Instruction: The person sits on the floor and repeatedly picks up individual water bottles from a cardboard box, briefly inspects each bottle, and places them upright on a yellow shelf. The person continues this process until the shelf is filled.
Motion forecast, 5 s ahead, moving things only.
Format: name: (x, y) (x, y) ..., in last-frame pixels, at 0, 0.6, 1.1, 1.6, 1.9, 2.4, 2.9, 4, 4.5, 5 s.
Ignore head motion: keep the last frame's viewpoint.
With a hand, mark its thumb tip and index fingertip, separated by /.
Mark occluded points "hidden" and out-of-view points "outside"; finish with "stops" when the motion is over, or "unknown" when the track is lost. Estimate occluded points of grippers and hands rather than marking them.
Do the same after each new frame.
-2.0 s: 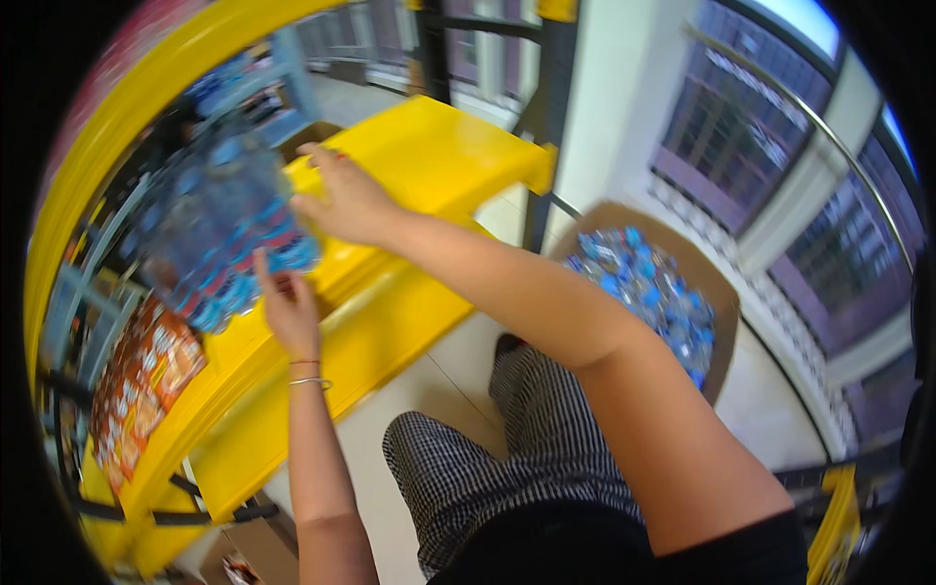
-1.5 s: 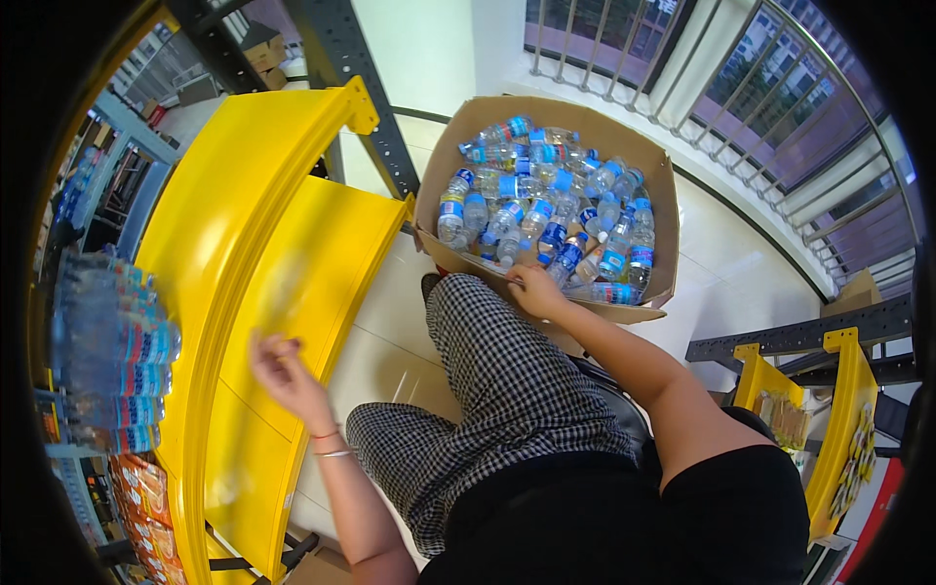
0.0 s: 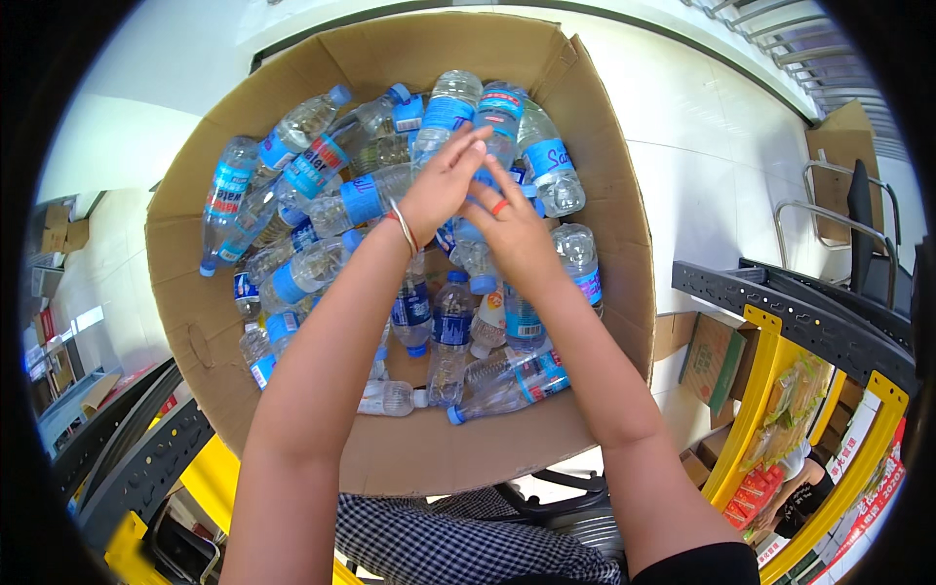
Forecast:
clear Natural Water bottle with blue cap: (497, 129) (446, 242) (418, 521) outside outside outside outside outside outside outside
left hand: (480, 144)/(490, 131) (448, 169)/(443, 154) (324, 488)/(365, 447) outside outside outside outside outside outside outside
right hand: (479, 222)/(461, 206) (450, 329)/(420, 325) outside/(420, 568) outside outside outside outside outside outside outside

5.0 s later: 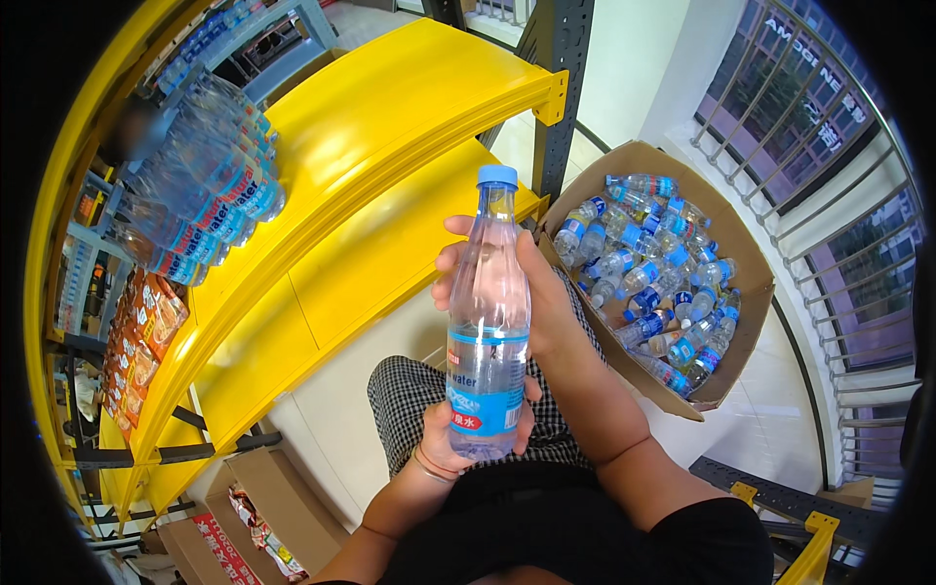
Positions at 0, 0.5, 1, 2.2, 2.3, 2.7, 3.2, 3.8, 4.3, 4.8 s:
clear Natural Water bottle with blue cap: (488, 319) (486, 312) (482, 288) (385, 171) (356, 133) (313, 98) (283, 83) (265, 80) stops
left hand: (435, 405)/(523, 357) (432, 392)/(520, 355) (507, 376)/(462, 316) (398, 259)/(391, 218) (373, 222)/(360, 183) (332, 153)/(322, 131) (321, 125)/(285, 120) (327, 118)/(284, 119) unknown
right hand: (522, 225)/(451, 223) (511, 228)/(458, 227) (477, 239)/(475, 227) (398, 169)/(395, 112) (361, 137)/(363, 83) (311, 100)/(316, 58) (279, 88)/(283, 52) (263, 82)/(267, 52) (263, 83)/(266, 50) (266, 76)/(288, 37)

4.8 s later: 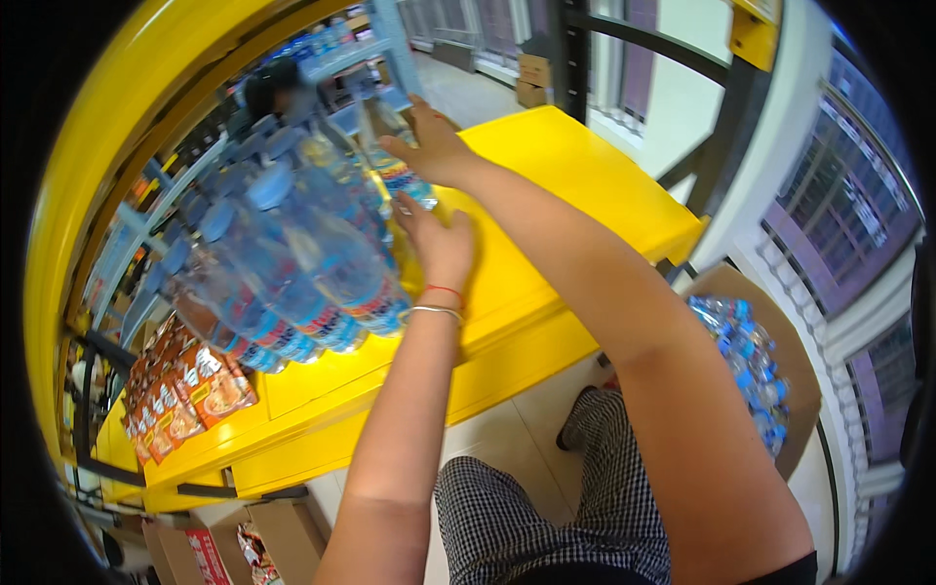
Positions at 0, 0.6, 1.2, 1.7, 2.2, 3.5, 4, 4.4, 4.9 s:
clear Natural Water bottle with blue cap: hidden hidden (770, 349) (756, 346) (758, 342) (723, 516) (732, 517) (738, 514) (766, 530)
left hand: (456, 209)/(400, 192) (580, 333)/(562, 289) (684, 389)/(685, 381) (728, 345)/(718, 339) (735, 345)/(723, 333) (613, 531)/(643, 512) (629, 524)/(634, 494) (636, 529)/(635, 496) (612, 534)/(665, 515)
right hand: (384, 144)/(411, 99) (662, 441)/(665, 424) (688, 414)/(688, 407) (765, 360)/(756, 364) (761, 354)/(749, 360) (686, 406)/(646, 404) (692, 426)/(664, 419) (686, 429)/(665, 417) (715, 426)/(677, 427)

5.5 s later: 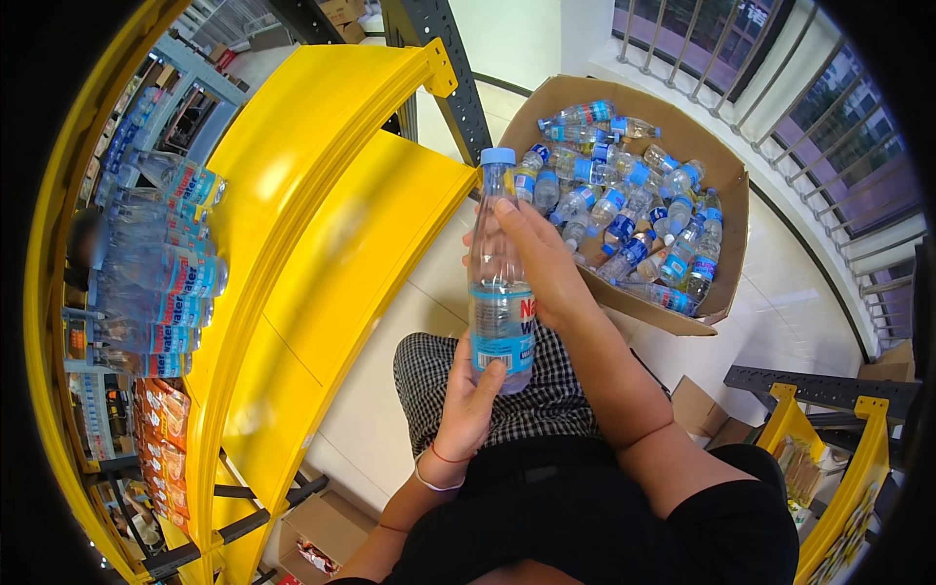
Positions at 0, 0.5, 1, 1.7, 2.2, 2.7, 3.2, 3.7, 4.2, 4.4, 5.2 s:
clear Natural Water bottle with blue cap: (500, 278) (490, 287) (493, 292) (497, 289) (488, 293) (338, 267) (193, 193) (202, 182) (183, 182) stops
left hand: (493, 359)/(492, 321) (437, 366)/(512, 338) (430, 361)/(517, 340) (480, 367)/(499, 336) (472, 365)/(489, 331) (365, 328)/(389, 287) (224, 232)/(229, 206) (233, 213)/(217, 203) (233, 212)/(208, 214) (236, 211)/(211, 215) (234, 201)/(215, 216)
right hand: (506, 202)/(478, 209) (517, 205)/(464, 214) (520, 211)/(460, 218) unknown

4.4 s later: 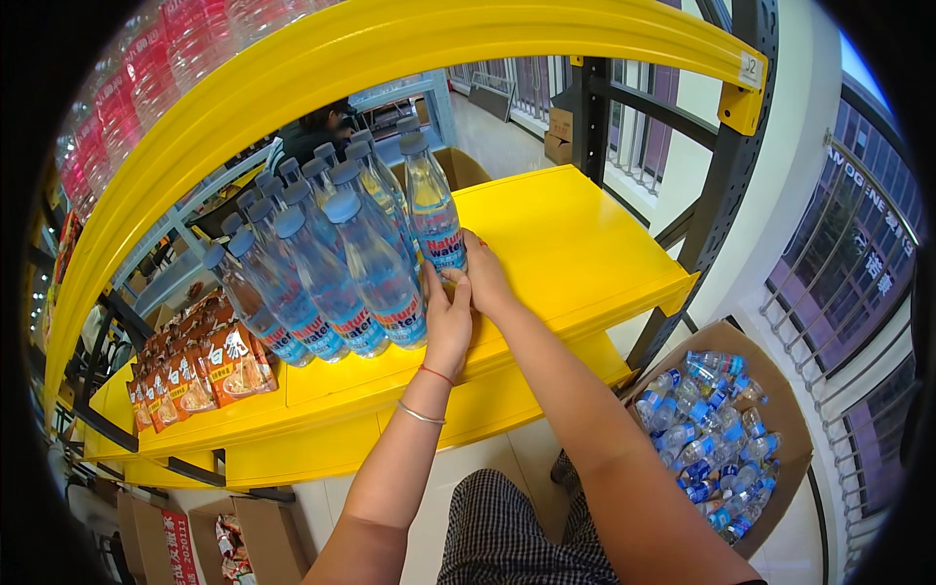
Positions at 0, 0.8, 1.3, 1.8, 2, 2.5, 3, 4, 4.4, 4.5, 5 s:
clear Natural Water bottle with blue cap: hidden hidden hidden (709, 376) (709, 376) (709, 376) (700, 377) (715, 439) (693, 503) (684, 518) (665, 540)
left hand: (461, 280)/(427, 256) (472, 275)/(431, 261) (462, 278)/(420, 253) (585, 413)/(593, 398) (642, 464)/(651, 456) (678, 405)/(676, 398) (676, 374)/(673, 370) (657, 464)/(662, 478) (638, 553)/(642, 541) (632, 573)/(636, 550) outside/(630, 567)
right hand: (447, 264)/(454, 235) (442, 265)/(455, 237) (450, 275)/(466, 243) (620, 432)/(625, 416) (666, 477)/(670, 467) (698, 445)/(700, 442) (724, 386)/(718, 390) (730, 397)/(722, 417) (708, 421)/(684, 426) (702, 432)/(673, 434) (681, 465)/(647, 455)

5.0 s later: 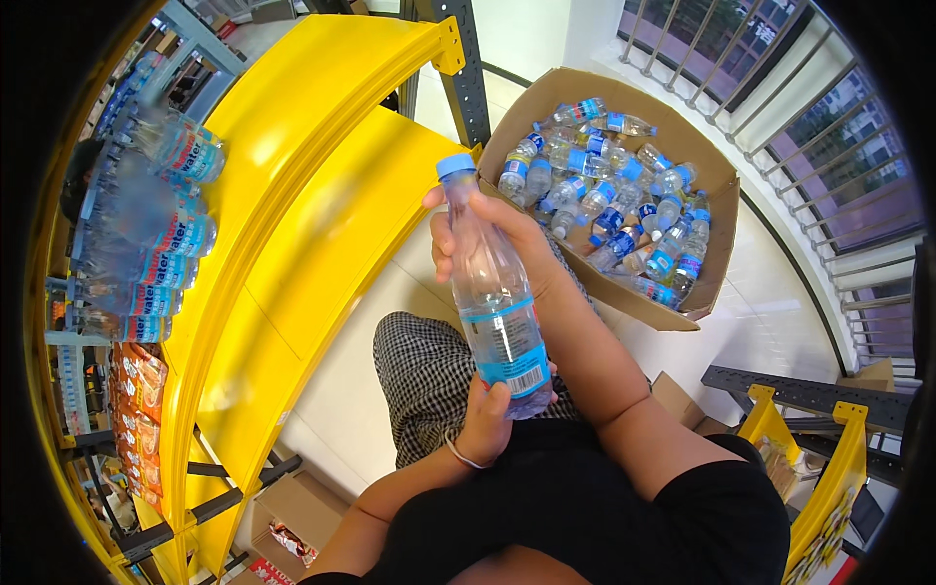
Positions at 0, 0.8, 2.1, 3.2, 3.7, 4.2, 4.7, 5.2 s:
clear Natural Water bottle with blue cap: (496, 292) (507, 289) (512, 280) (523, 281) (518, 278) (509, 289) (517, 278) (500, 268)
left hand: (496, 383)/(534, 347) (509, 347)/(519, 315) (536, 344)/(508, 307) (505, 343)/(520, 313) (528, 349)/(516, 313) (462, 355)/(543, 323) (472, 327)/(527, 314) (463, 323)/(506, 303)
right hand: (480, 194)/(433, 203) (477, 206)/(459, 206) (480, 212)/(476, 209) (506, 199)/(486, 199) (499, 201)/(493, 191) (513, 188)/(461, 202) (508, 186)/(481, 199) (483, 179)/(463, 191)

